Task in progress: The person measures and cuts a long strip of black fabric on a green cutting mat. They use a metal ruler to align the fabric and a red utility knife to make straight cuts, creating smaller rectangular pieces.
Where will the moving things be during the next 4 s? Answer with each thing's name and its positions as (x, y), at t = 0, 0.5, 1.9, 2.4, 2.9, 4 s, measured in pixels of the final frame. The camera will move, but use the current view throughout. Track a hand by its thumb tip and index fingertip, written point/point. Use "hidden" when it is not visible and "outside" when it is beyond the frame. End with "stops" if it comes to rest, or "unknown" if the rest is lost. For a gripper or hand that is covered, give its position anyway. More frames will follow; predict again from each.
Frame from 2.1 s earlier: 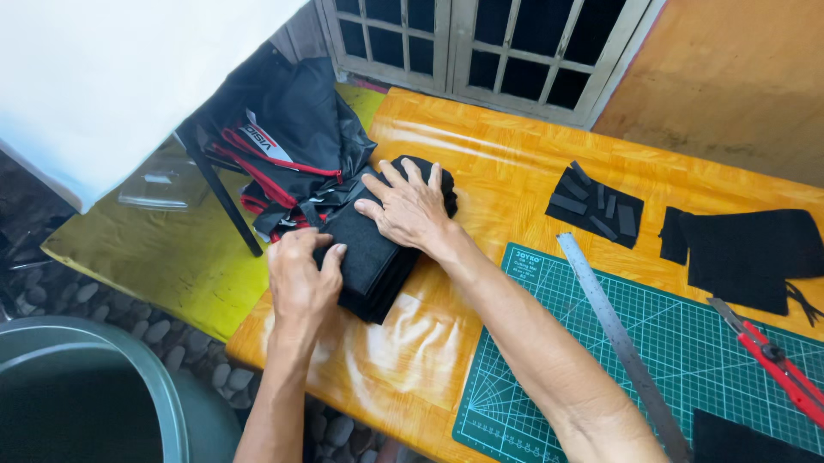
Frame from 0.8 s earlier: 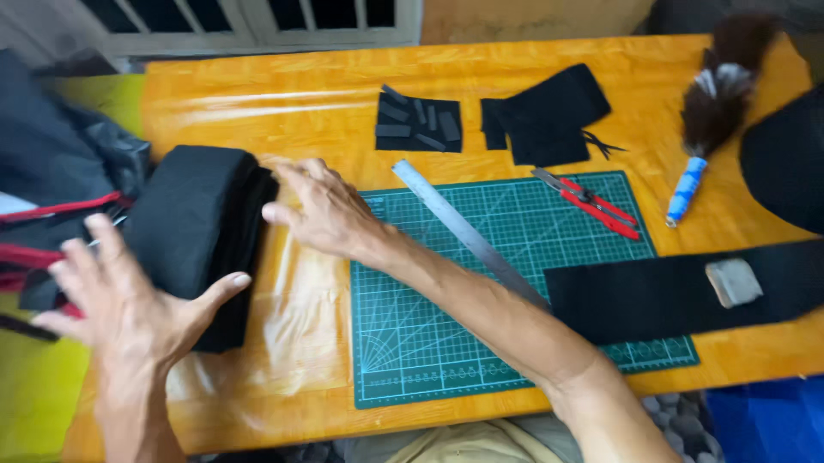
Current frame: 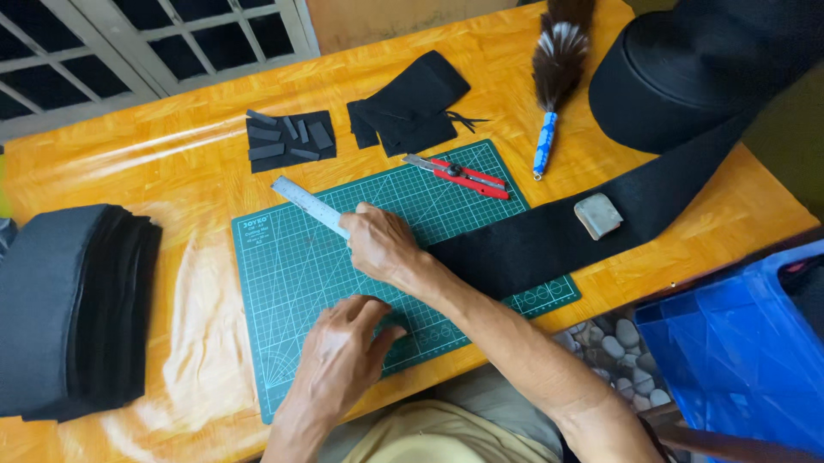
metal ruler: (345, 228) (347, 202) stops
long black fabric strip: (560, 242) (561, 237) (545, 246) (545, 247) (462, 287) (444, 286)
roll of black fabric: (667, 80) (667, 80) (667, 80) (665, 78) (659, 97) (545, 127)
left hand: (400, 329)/(385, 321) (465, 329)/(459, 289) (461, 347)/(453, 302) (462, 347)/(454, 301) (365, 353)/(355, 327) (312, 374)/(312, 345)
right hand: (352, 233)/(349, 231) (461, 190)/(456, 178) (548, 209)/(576, 180) (666, 118)/(667, 77) (599, 108)/(622, 81) (533, 180)/(535, 153)

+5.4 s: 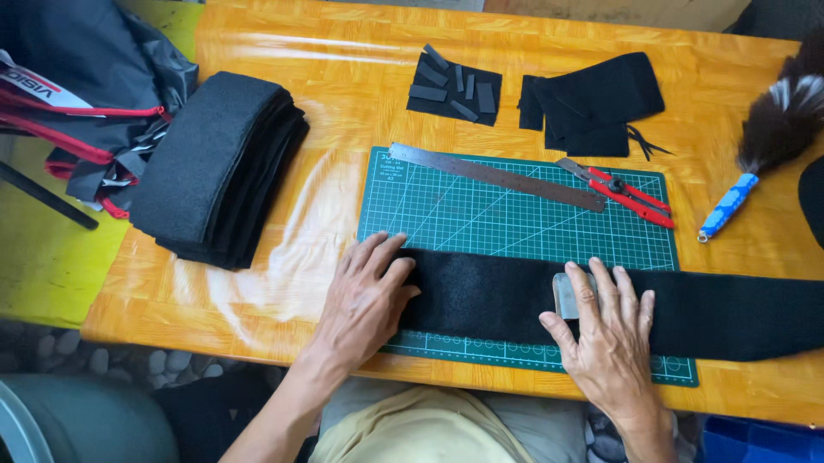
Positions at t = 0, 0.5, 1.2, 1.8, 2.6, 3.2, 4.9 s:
long black fabric strip: (566, 306) (553, 300) (536, 301) (530, 294) (537, 293) (556, 297) (565, 300)
gray stone weight: (573, 296) (571, 294) (559, 293) (560, 296) (572, 293) (700, 293) (718, 300)
left hand: (413, 286)/(410, 266) (399, 275)/(388, 263) (472, 314)/(474, 269) (471, 312)/(418, 256) (464, 314)/(410, 256) (464, 312)/(412, 260) unknown
right hand: (545, 319)/(569, 265) (541, 319)/(567, 265) (528, 318)/(558, 265) (533, 319)/(561, 266) (555, 309)/(594, 266) (688, 307)/(736, 283) outside

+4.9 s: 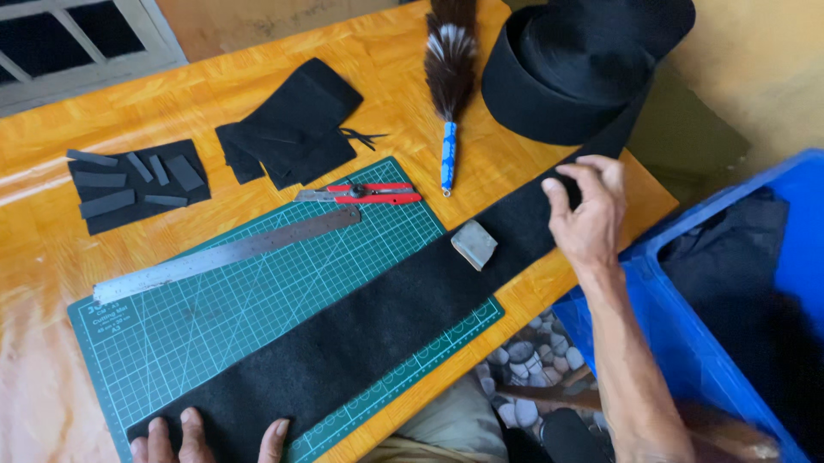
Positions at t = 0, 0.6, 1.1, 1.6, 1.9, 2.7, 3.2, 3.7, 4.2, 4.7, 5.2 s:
long black fabric strip: (373, 322) (348, 340) (331, 361) (326, 356) (314, 362) (316, 359) (305, 367) (297, 369) (302, 365) (303, 359) (308, 355)
gray stone weight: (474, 244) (442, 240) (473, 250) stops
right hand: (550, 177)/(557, 167) (411, 279)/(414, 235) (325, 396)/(293, 344) (331, 394)/(302, 341) (334, 394)/(305, 339) (296, 423)/(274, 352) (328, 400)/(313, 330) (330, 397)/(325, 322) (340, 386)/(332, 313) (345, 379)/(346, 309) (360, 374)/(354, 313)

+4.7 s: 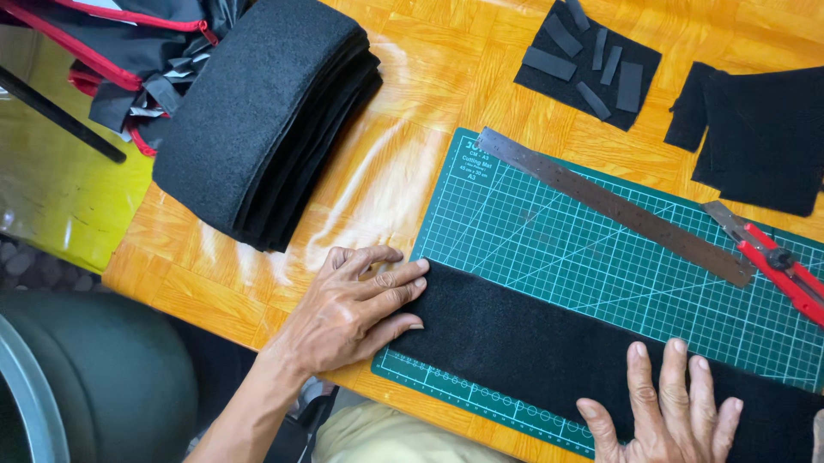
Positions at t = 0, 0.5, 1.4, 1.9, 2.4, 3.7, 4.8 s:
long black fabric strip: (599, 367) (600, 364) (619, 379) (625, 385) (615, 377) (589, 365) (611, 365)
left hand: (423, 322)/(422, 289) (418, 314)/(430, 286) (445, 332)/(457, 285) (467, 337)/(461, 284) (504, 347)/(462, 285) (404, 330)/(424, 286) (415, 328)/(433, 283)
right hand: (583, 400)/(639, 346) (585, 402)/(631, 350) (448, 356)/(465, 293) (484, 374)/(517, 313) (490, 375)/(519, 312) (583, 400)/(631, 336) (516, 388)/(572, 310)

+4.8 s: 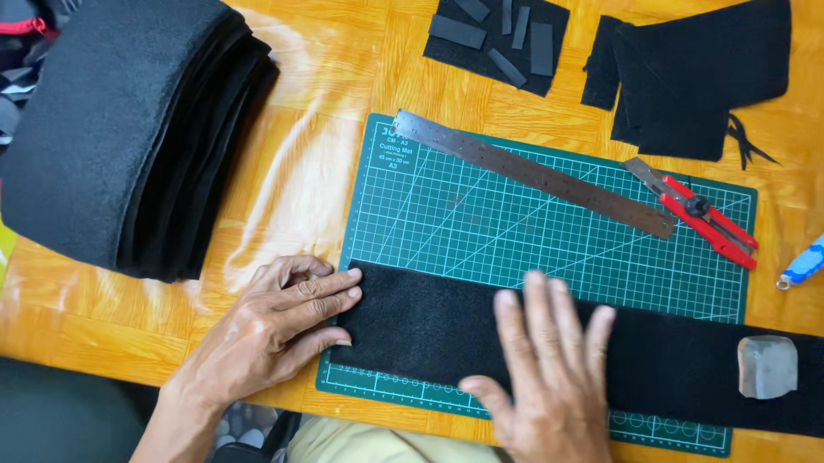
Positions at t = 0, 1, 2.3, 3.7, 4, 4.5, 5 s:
long black fabric strip: (547, 345) (529, 344) (533, 345) (548, 343) (549, 343) stops
left hand: (348, 340)/(359, 290) (340, 342)/(350, 293) (330, 337)/(347, 295) (350, 337)/(363, 287) stops
right hand: (460, 383)/(506, 294) (501, 367)/(524, 300) (499, 368)/(524, 301) (536, 378)/(573, 310) (537, 379)/(574, 311) (558, 370)/(574, 310) (554, 340)/(594, 318)

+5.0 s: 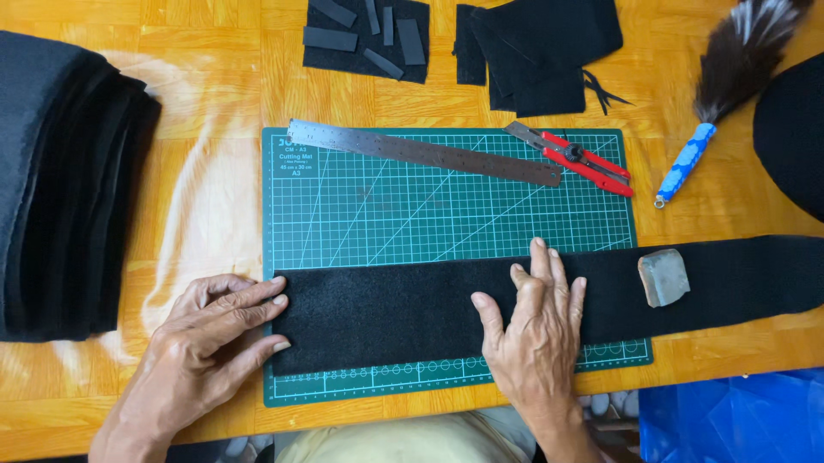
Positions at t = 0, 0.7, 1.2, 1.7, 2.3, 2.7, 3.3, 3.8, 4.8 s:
long black fabric strip: (476, 309) (469, 313) (466, 316) (486, 317) (492, 311) (495, 310) (491, 308) (492, 308) (477, 316)
left hand: (284, 348)/(286, 300) (269, 350)/(272, 305) (247, 329)/(275, 308) (285, 346)/(289, 298) (292, 346)/(294, 299) (291, 344)/(294, 298) (290, 342)/(292, 299) (288, 342)/(291, 301) (277, 350)/(279, 307)
right hand: (478, 303)/(510, 275) (489, 312)/(504, 251) (490, 307)/(513, 250) (500, 313)/(519, 254) (512, 305)/(513, 252) stops

